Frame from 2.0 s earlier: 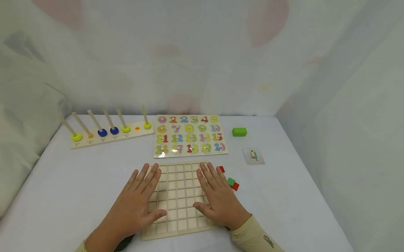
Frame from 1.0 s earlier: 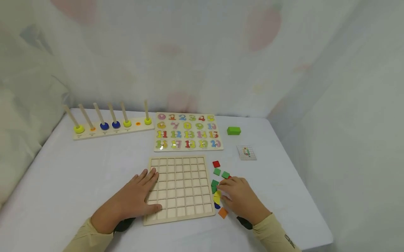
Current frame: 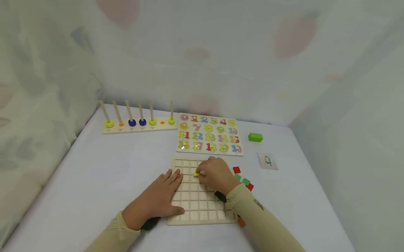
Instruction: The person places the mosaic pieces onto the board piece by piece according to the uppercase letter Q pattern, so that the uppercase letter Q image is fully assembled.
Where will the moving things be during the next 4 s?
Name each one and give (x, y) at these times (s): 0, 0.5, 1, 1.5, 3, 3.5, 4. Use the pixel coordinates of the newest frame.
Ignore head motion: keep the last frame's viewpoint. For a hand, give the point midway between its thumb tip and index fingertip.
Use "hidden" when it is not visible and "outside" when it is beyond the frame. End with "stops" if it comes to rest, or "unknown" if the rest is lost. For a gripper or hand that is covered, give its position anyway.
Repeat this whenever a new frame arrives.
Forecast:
red square tile: (237, 169) (237, 169) (236, 169) (228, 166) (202, 169) stops
yellow quarter-circle tile: (239, 205) (239, 205) (239, 205) (239, 205) (240, 207) (216, 170) (208, 170)
right hand: (195, 176) (190, 175) (231, 171) (222, 169) (236, 209) (211, 174) (203, 174)

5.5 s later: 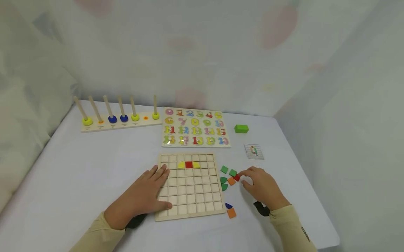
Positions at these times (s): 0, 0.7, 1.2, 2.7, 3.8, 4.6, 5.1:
orange square tile: (232, 181) (232, 182) (201, 178) (181, 172) stops
orange square tile: (232, 213) (232, 213) (232, 213) (234, 212) (185, 184) (181, 180) (182, 180)
right hand: (235, 179) (229, 186) (199, 181) (229, 215) (180, 186) (180, 186) (223, 176)

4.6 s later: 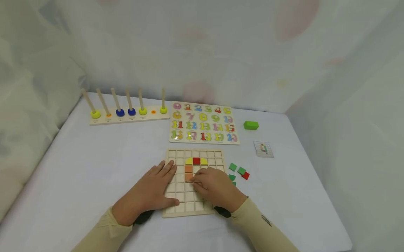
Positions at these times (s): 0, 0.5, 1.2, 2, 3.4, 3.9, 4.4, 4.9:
light green square tile: (233, 167) (233, 167) (233, 166) (216, 168) (205, 170) stops
light green square tile: (241, 171) (241, 171) hidden hidden (227, 172) (205, 176) (206, 179) (206, 179)
right hand: (188, 184) (231, 175) (228, 167) (213, 171) (223, 175) (203, 182) (234, 167) (234, 176)

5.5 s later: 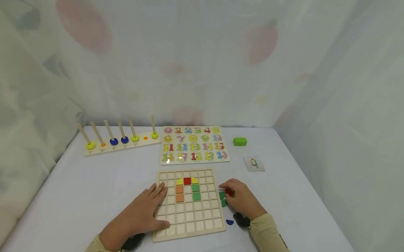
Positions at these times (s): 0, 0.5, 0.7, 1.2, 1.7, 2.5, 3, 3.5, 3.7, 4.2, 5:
red square tile: (229, 192) (228, 192) (229, 192) (229, 191) (219, 191) (189, 206) stops
green quarter-circle tile: (224, 203) (224, 203) (224, 203) (224, 203) (224, 203) (224, 203) (224, 203) (224, 203) (224, 203) (222, 199) (197, 203)
right hand: (218, 193) (219, 195) (221, 195) (224, 194) (213, 197) (183, 212) (203, 205) (224, 198) (224, 202) (217, 204) (191, 210)

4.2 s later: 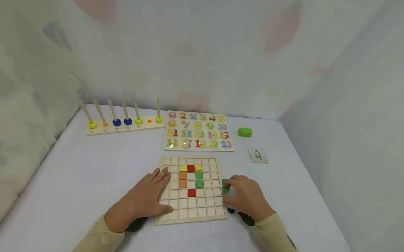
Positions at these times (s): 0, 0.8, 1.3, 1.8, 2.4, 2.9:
green quarter-circle tile: (225, 190) (199, 191) stops
green quarter-circle tile: (224, 181) (224, 181) (224, 181) (224, 182) (226, 182) (214, 185)
right hand: (220, 194) (194, 198) (217, 180) (220, 186) (221, 185) (212, 185)

